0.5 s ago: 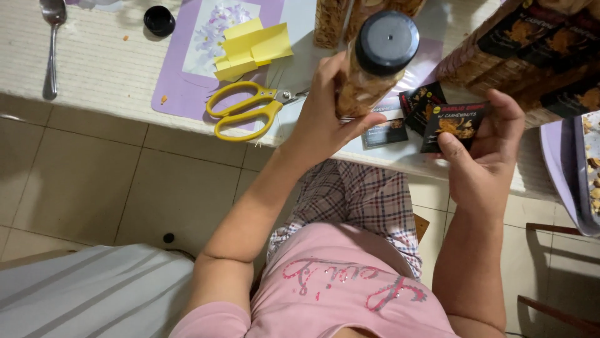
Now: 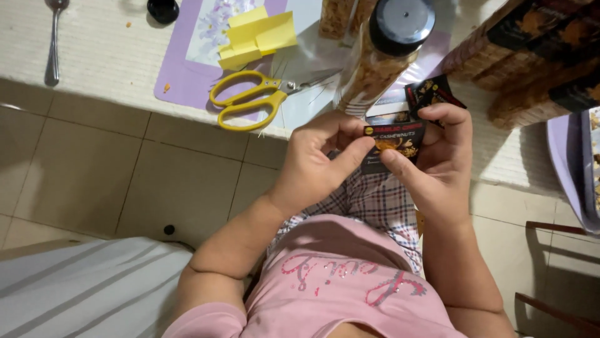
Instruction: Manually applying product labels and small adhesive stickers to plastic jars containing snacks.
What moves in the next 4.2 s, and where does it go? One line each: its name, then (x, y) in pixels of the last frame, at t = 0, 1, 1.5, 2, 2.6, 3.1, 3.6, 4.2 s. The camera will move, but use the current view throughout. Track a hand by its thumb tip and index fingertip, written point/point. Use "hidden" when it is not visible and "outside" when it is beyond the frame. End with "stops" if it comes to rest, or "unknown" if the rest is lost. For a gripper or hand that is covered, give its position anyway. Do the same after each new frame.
black product label with yellow backing: (393, 146) (409, 146) (410, 146) (412, 150) (413, 150) (412, 152) (390, 137) (370, 145)
left hand: (369, 141)/(367, 131) (379, 140)/(380, 141) (379, 137)/(380, 143) (371, 137)/(373, 140) (373, 140)/(374, 143) (372, 146)/(371, 155) (382, 176)/(383, 170) (380, 171)/(368, 162)
right hand: (388, 152)/(426, 120) (383, 135)/(396, 134) (384, 132)/(396, 133) (386, 129)/(395, 134) (381, 136)/(394, 136) (379, 150)/(391, 143) (391, 184)/(414, 136) (370, 174)/(382, 160)

